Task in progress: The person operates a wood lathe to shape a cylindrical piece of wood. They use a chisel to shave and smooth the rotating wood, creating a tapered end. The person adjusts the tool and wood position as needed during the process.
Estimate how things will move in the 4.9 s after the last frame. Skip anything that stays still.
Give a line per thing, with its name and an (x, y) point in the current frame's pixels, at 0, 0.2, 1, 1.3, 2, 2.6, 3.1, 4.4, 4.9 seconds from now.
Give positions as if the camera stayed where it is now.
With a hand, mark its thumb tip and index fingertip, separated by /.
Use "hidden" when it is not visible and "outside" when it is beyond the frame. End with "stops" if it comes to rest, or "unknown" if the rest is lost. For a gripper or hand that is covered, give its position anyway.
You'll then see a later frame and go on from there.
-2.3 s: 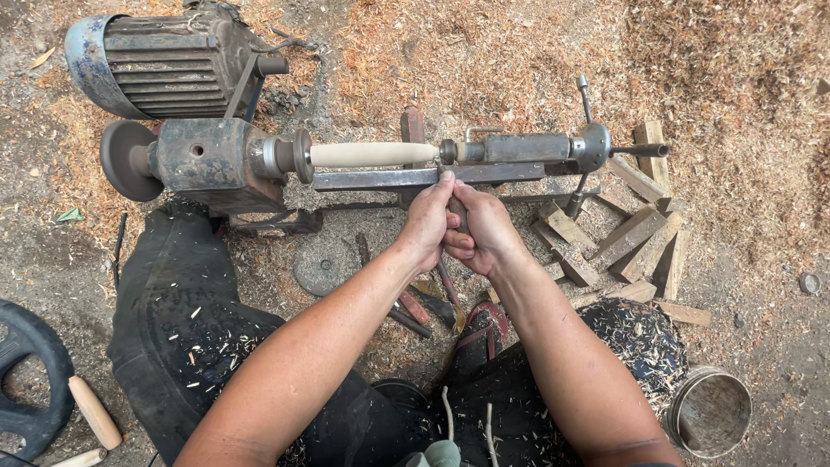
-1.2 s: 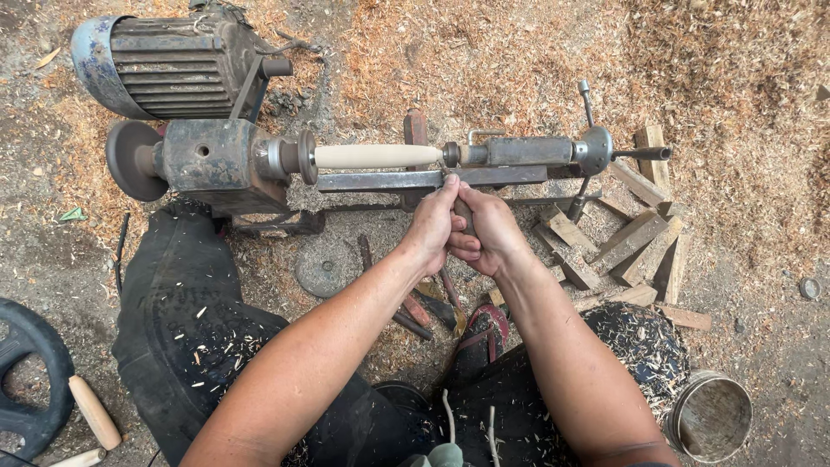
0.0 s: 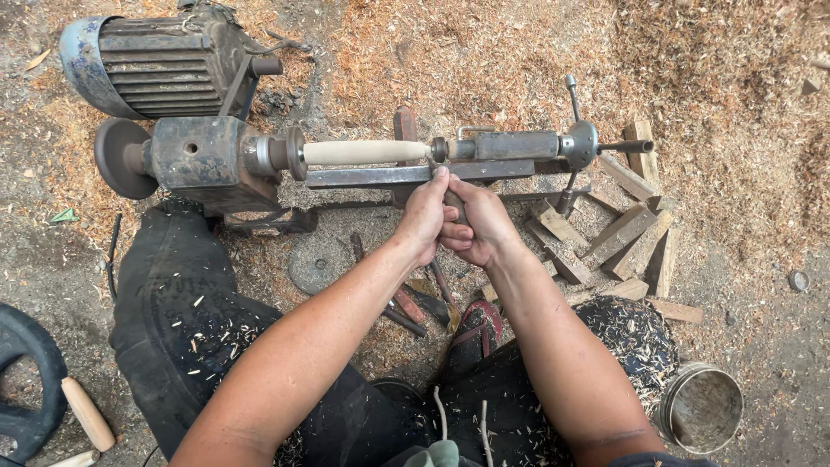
brown-handled turning chisel: (453, 204) (456, 203) (459, 211) (432, 278) (422, 273) (415, 270) stops
red-handled chisel: (406, 302) (406, 302) (406, 302) (406, 302) (388, 270) (365, 227) (355, 215) (431, 256) (435, 277)
yellow-handled flat chisel: hidden hidden hidden (338, 332) (338, 332) (338, 332) (338, 332) (338, 332) (341, 312)
left hand: (438, 169)/(458, 188) (441, 168)/(461, 186) (448, 173)/(464, 202) (436, 212)/(398, 250) (408, 240)/(382, 264) (359, 180)/(388, 192) (342, 167)/(376, 181) (409, 210)/(391, 249) (384, 213)/(372, 249)
right hand: (453, 176)/(443, 193) (454, 175)/(444, 190) (458, 182)/(448, 206) (442, 276)/(445, 284) (396, 284)/(401, 258) (363, 200)/(362, 223) (346, 181)/(345, 202) (420, 262)/(436, 260) (357, 300)/(360, 313)

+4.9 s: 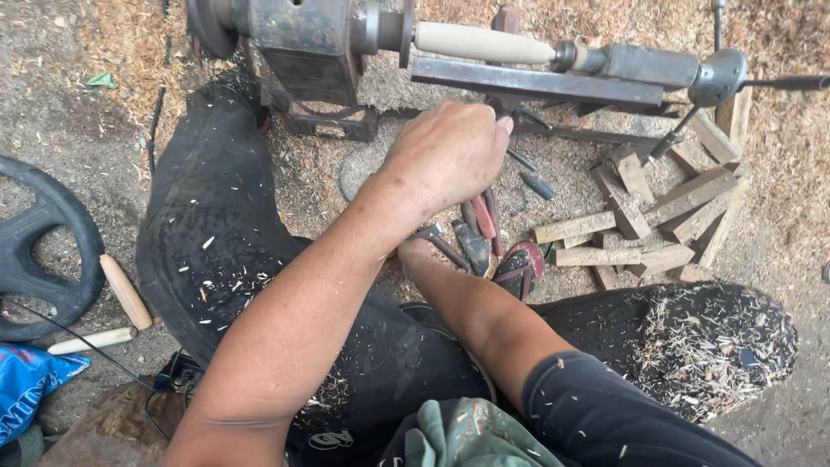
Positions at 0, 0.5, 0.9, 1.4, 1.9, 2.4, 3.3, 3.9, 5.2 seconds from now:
yellow-handled flat chisel: (413, 239) (433, 209) (408, 176) (390, 175) (413, 184) (453, 192) (521, 201) (562, 203) (543, 208)
left hand: (509, 123)/(478, 166) (450, 102)/(425, 131) (428, 76)/(441, 109) (424, 70)/(434, 105) (431, 80)/(441, 116) (461, 84)/(468, 122) (513, 90)/(520, 119) (537, 93)/(544, 122) (525, 99)/(541, 128)
right hand: (395, 239)/(395, 253) (445, 135)/(426, 155) (424, 96)/(411, 102) (417, 91)/(402, 98) (435, 105)/(413, 107) (470, 106)/(446, 121) (525, 110)/(512, 131) (555, 116)/(541, 127) (538, 122)/(510, 126)

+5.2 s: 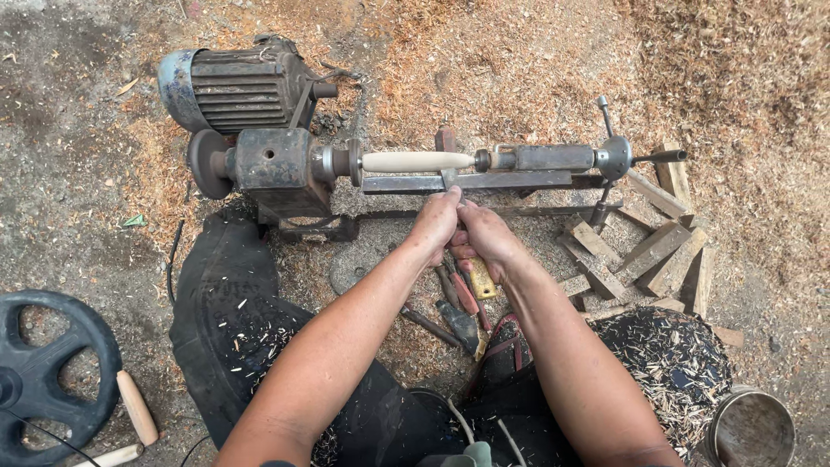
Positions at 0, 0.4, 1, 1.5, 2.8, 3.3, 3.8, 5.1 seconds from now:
yellow-handled flat chisel: (476, 269) (455, 270) (423, 273) (402, 273) (369, 272) (385, 272) (405, 274) (474, 265)
left hand: (452, 186)/(471, 206) (436, 187)/(452, 207) (413, 185)/(429, 205) (396, 185)/(412, 204) (379, 185)/(391, 206) (387, 187)/(402, 210) (401, 185)/(411, 205) (450, 186)/(457, 204)
right hand: (458, 203)/(440, 208) (440, 206)/(427, 216) (414, 202)/(401, 216) (400, 202)/(381, 217) (376, 208)/(360, 214) (387, 207)/(371, 211) (405, 206)/(389, 216) (454, 202)/(451, 217)

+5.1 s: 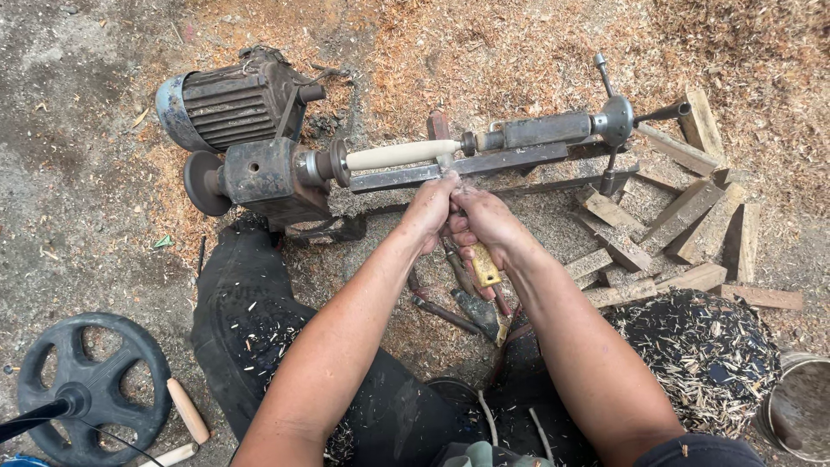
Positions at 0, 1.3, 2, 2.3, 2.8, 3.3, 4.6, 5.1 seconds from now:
yellow-handled flat chisel: (480, 257) hidden (491, 279) stops
metal lathe tool rest: (460, 167) (460, 167) (470, 154) (464, 211) (483, 223) stops
black-handled locking lever: (483, 249) (483, 249) (483, 212) (486, 250) (484, 243) hidden hidden hidden
small piece of sandpaper: hidden hidden hidden hidden hidden (435, 202) (466, 151) (429, 161)
left hand: (453, 177)/(462, 194) (439, 233)/(427, 249) (411, 267)/(408, 266) (409, 271)/(409, 271) (425, 243)/(414, 247) (430, 188)/(433, 183) (433, 138)/(455, 130) (396, 153)/(420, 137)
right hand: (453, 193)/(452, 210) (496, 256)/(502, 260) (469, 211)/(494, 217) (493, 267)/(522, 245) (432, 288)/(426, 273) (453, 228)/(435, 195) (477, 170)/(482, 171) (438, 174)/(442, 170)

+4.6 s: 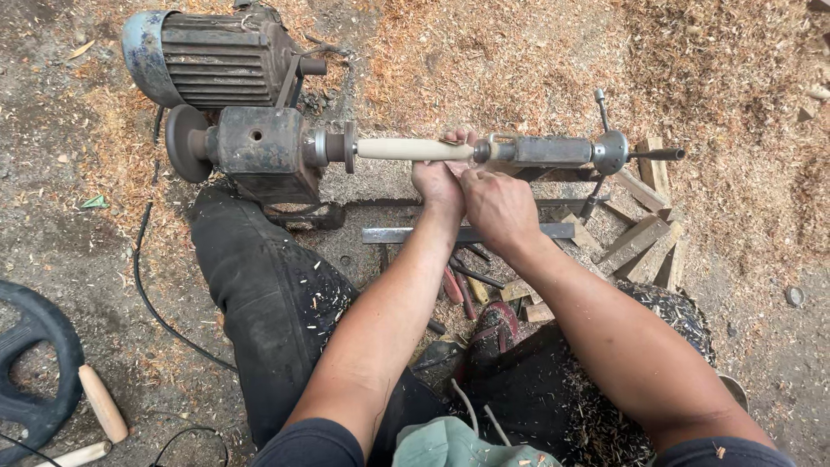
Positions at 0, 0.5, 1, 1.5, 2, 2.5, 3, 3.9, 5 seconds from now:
small piece of sandpaper: (459, 165) (419, 168) (374, 167) (425, 171) (460, 157) (397, 169) (382, 170) (437, 170) (429, 175)
left hand: (422, 144)/(447, 142) (379, 153)/(409, 141) (334, 180)/(365, 136) (381, 162)/(418, 145) (417, 145)/(452, 145) (366, 159)/(391, 144) (346, 183)/(377, 143) (392, 163)/(435, 143) (384, 176)/(427, 147)
right hand: (473, 186)/(476, 188) (435, 184)/(437, 181) (384, 183)/(390, 184) (435, 186)/(441, 188) (466, 182)/(474, 191) (404, 186)/(407, 180) (376, 180)/(385, 174) (435, 183)/(451, 190) (436, 194)/(444, 195)

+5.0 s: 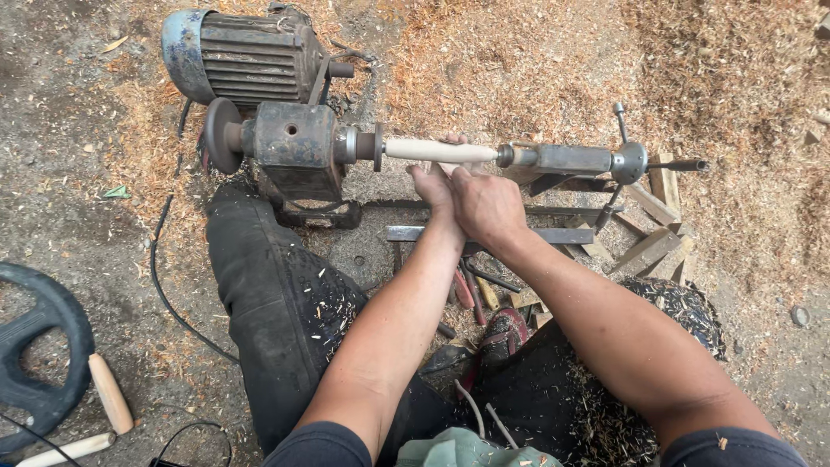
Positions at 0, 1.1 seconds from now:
tapered wooden workpiece: (440, 152) (423, 138)
left hand: (404, 170)/(447, 142) (384, 111)/(395, 122)
right hand: (457, 184)/(465, 185) (571, 223)/(591, 238)

